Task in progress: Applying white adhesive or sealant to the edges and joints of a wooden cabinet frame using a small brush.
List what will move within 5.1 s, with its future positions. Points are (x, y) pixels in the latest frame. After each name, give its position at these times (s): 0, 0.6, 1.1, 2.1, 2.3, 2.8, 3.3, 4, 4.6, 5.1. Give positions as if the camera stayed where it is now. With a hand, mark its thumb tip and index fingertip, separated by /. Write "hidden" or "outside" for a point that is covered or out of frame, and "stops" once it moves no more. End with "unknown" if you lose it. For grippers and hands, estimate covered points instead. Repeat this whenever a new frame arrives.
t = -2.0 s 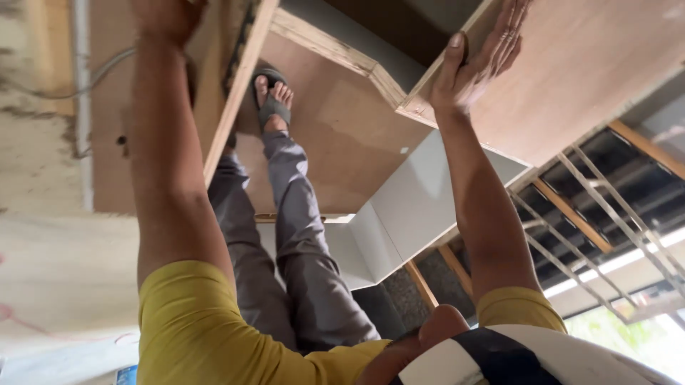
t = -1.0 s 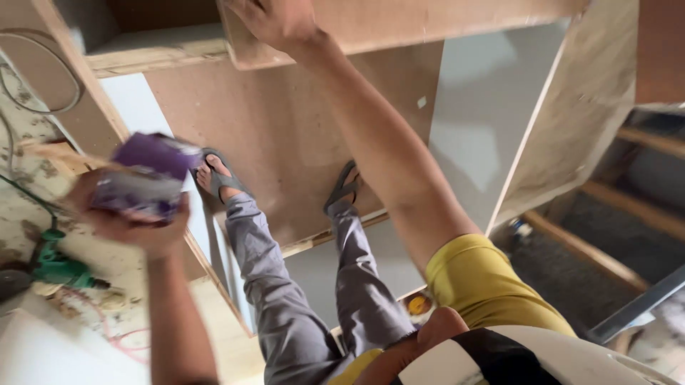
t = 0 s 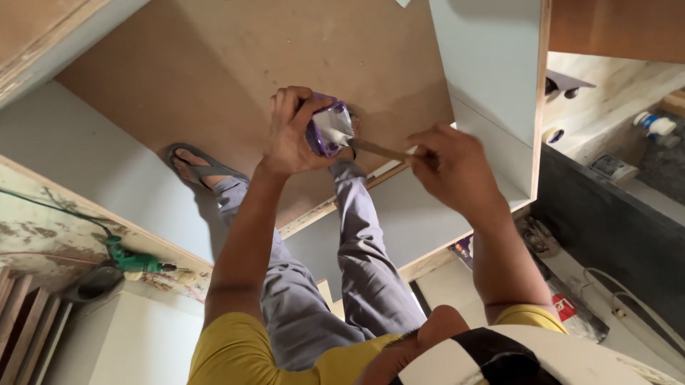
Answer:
purple glue carton: (331, 128) (441, 121) (485, 136) (590, 196) (597, 208) (585, 221) (471, 240) (409, 288) (393, 294) (390, 290)
flat wooden glue spreader stick: (377, 150) (470, 143) (497, 180) (517, 235) (531, 239) (513, 237) (360, 298) (339, 301) (333, 292) (319, 303)
left hand: (341, 149)/(328, 100) (434, 141)/(446, 100) (473, 157)/(500, 113) (564, 216)/(614, 185) (568, 223)/(627, 197) (558, 237)/(601, 216) (453, 247)/(484, 235) (394, 294)/(421, 284) (380, 300)/(403, 290) (376, 296)/(399, 286)
right hand: (411, 158)/(410, 144) (494, 165)/(495, 161) (510, 197)/(514, 197) (508, 249)/(522, 247) (526, 251)/(531, 243) (511, 257)/(500, 242) (358, 290)/(357, 295) (339, 292)/(339, 301) (326, 285)/(331, 300) (313, 293)/(318, 311)

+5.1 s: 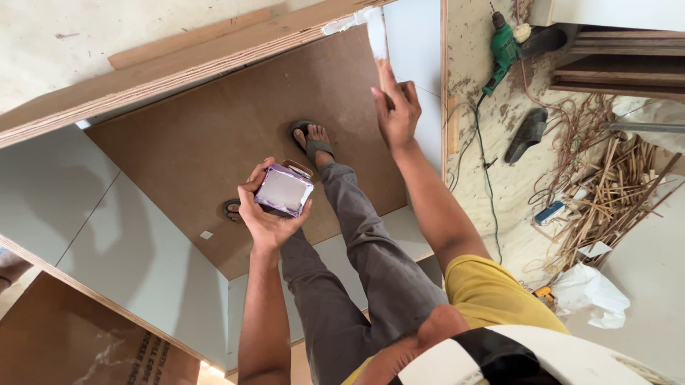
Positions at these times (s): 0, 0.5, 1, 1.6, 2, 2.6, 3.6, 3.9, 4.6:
purple glue carton: (285, 189) (281, 194) (271, 198) (240, 209) (219, 227) (196, 235) (134, 242) (126, 256) (112, 283)
flat wooden glue spreader stick: (382, 60) (391, 50) (327, 68) (298, 65) (303, 93) (235, 113) (176, 242) (209, 229) (194, 246)
left hand: (310, 200)/(265, 179) (305, 203)/(262, 182) (297, 207)/(252, 188) (267, 217)/(219, 202) (246, 233)/(198, 222) (224, 239)/(175, 235) (175, 233)/(120, 247) (157, 247)/(96, 263) (146, 276)/(83, 284)
right hand: (377, 87)/(391, 63) (381, 75)/(394, 53) (325, 95)/(335, 70) (291, 92)/(298, 67) (296, 120)/(302, 95) (252, 131)/(251, 108) (197, 249)/(183, 238) (228, 236)/(220, 225) (205, 253)/(208, 241)

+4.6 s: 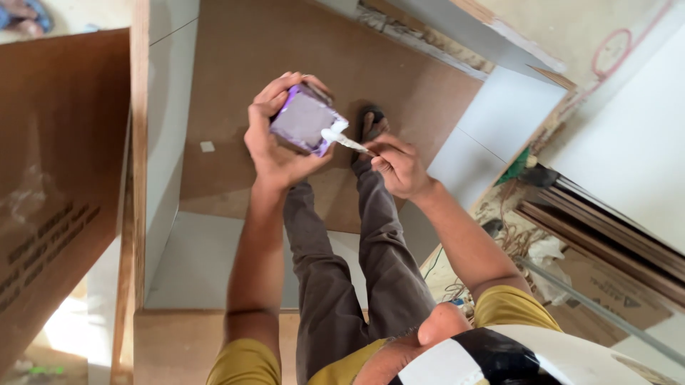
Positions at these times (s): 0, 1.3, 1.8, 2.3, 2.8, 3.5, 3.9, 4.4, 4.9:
purple glue carton: (307, 121) (183, 93) (183, 87) (204, 94) (211, 92) (214, 89) (207, 90) stops
flat wooden glue spreader stick: (356, 145) (410, 31) (325, 3) (428, 52) (447, 49) (422, 26) (443, 41) outside outside
left hand: (337, 138)/(288, 99) (207, 112)/(158, 78) (211, 99)/(162, 71) (223, 109)/(176, 80) (221, 104)/(182, 74) (222, 100)/(176, 68) (225, 104)/(176, 85) (225, 101)/(177, 82) (222, 102)/(178, 79)
right hand: (373, 158)/(368, 150) (389, 58)/(410, 36) (327, 36)/(348, 7) (416, 79)/(442, 64) (416, 66)/(439, 51) (396, 40)/(422, 25) (416, 54)/(437, 42) (359, 15)/(389, 2) (322, 5)/outside

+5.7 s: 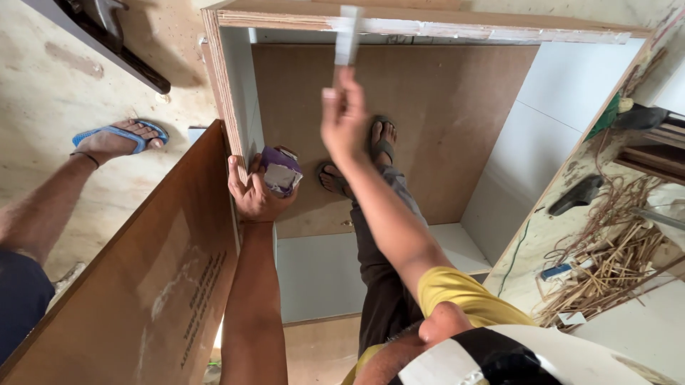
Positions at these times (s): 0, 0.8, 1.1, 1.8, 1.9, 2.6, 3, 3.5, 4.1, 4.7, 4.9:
purple glue carton: (280, 171) (280, 172) (281, 173) (279, 171) (280, 171) (277, 172) (275, 173) stops
flat wooden glue spreader stick: (345, 62) (450, 61) (438, 45) (320, 55) (314, 48) (313, 93) (308, 186) (324, 186) (278, 168) (315, 177) (321, 183)
left hand: (293, 176)/(263, 174) (294, 176)/(264, 177) (292, 177)/(263, 174) (289, 177)/(259, 166) (289, 178)/(260, 165) (286, 179)/(259, 167) (285, 178)/(261, 170) (281, 178)/(259, 173) (273, 179)/(258, 172) stops
right hand: (331, 91)/(342, 72) (437, 69)/(440, 70) (414, 41)/(418, 51) (311, 58)/(319, 50) (309, 54)/(318, 41) (317, 123)/(321, 100) (322, 195)/(317, 188) (329, 190)/(323, 184) (294, 181)/(294, 174) (329, 181)/(324, 173) (330, 186)/(326, 174)

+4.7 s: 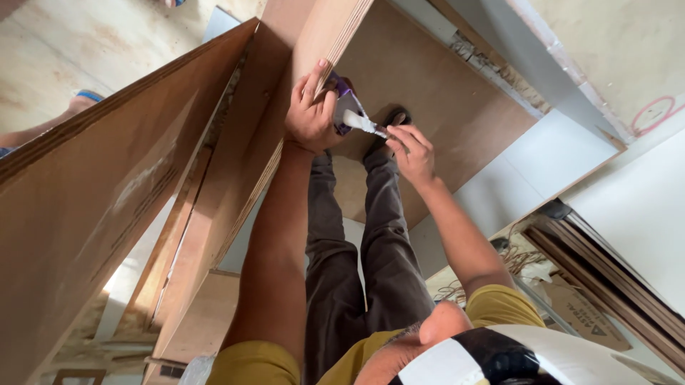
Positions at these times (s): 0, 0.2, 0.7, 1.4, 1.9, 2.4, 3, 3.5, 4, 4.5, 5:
purple glue carton: (347, 105) (347, 104) (344, 106) (347, 104) (346, 103) (345, 101) (346, 112) (298, 183) (302, 175) stops
flat wooden glue spreader stick: (377, 129) (376, 138) (383, 130) (466, 45) (432, 31) (411, 16) (365, 79) (338, 124) (459, 59) (411, 48) (466, 38)
left hand: (348, 111)/(332, 97) (346, 112)/(331, 95) (348, 112)/(334, 94) (345, 112)/(332, 96) (346, 117)/(333, 93) (347, 110)/(331, 89) (348, 120)/(337, 95) (303, 200)/(294, 169) (301, 188)/(295, 162) stops
right hand: (389, 139)/(391, 129) (385, 145)/(385, 133) (387, 144)/(391, 135) (468, 49)/(468, 28) (438, 15)/outside (407, 28)/outside (375, 95)/(374, 69) (351, 135)/(344, 117) (445, 67)/(467, 40) (431, 6)/outside (468, 28)/(491, 4)

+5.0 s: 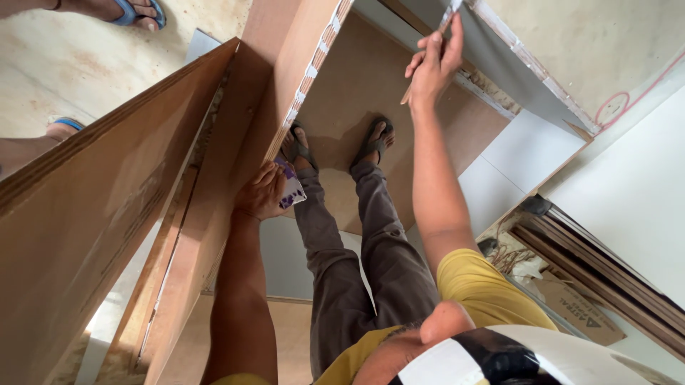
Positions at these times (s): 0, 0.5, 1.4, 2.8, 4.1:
flat wooden glue spreader stick: (437, 43) (373, 8) (388, 21) (369, 15) hidden
right hand: (438, 33)/(457, 11) (375, 14)/outside (387, 37)/(394, 8) (373, 39)/(371, 12) (406, 5)/(400, 3)

